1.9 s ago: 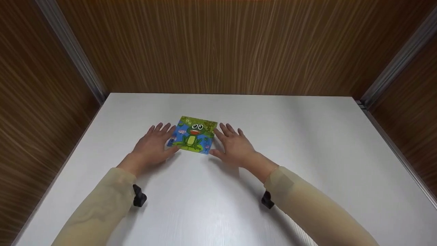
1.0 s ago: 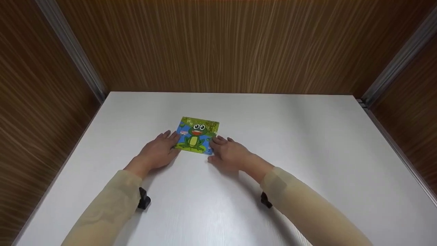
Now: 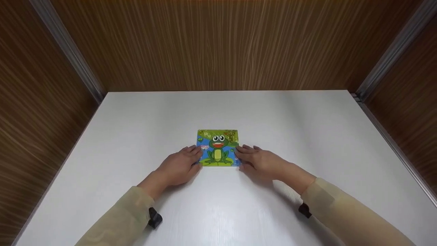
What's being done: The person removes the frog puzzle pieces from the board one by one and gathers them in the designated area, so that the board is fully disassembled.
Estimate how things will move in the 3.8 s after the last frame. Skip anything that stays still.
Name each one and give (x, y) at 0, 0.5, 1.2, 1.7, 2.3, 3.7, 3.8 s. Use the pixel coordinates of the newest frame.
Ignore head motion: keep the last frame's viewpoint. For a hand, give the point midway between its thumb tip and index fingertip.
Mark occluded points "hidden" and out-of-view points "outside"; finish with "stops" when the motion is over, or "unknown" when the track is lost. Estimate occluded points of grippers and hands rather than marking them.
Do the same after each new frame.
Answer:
frog puzzle board: (218, 148) (225, 159) (229, 169) (230, 172) stops
green and blue corner puzzle piece: (206, 136) (211, 147) (214, 155) (214, 158) stops
frog eyes puzzle piece: (218, 137) (224, 147) (228, 156) (229, 159) (228, 159) hidden hidden
green leafy corner puzzle piece: (231, 137) (238, 146) (241, 155) (242, 158) (242, 158) hidden hidden
left hand: (205, 157) (212, 169) (215, 180) (216, 182) (214, 178) stops
right hand: (242, 158) (251, 170) (256, 182) (256, 186) (256, 185) (221, 157) (222, 157)

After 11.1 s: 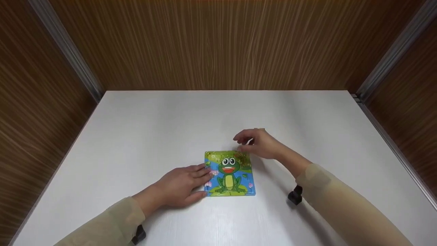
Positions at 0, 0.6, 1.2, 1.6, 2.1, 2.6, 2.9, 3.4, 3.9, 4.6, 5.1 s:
left hand: (213, 182) (213, 183) (220, 182) (221, 182) (222, 182) stops
right hand: (239, 144) (226, 155) (226, 159) (225, 159) (225, 160) (225, 161) (225, 161) (225, 161) (225, 160) (225, 160) (227, 157)

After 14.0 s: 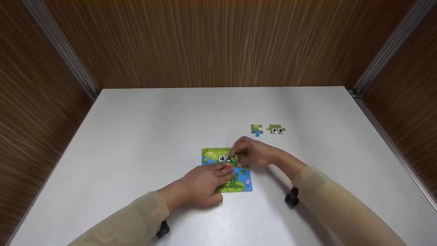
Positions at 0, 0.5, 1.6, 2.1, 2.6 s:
green leafy corner puzzle piece: (238, 156) (240, 156) (240, 156) (240, 156) (253, 144)
right hand: (238, 160) (239, 155) (247, 154) (248, 153) (261, 142)

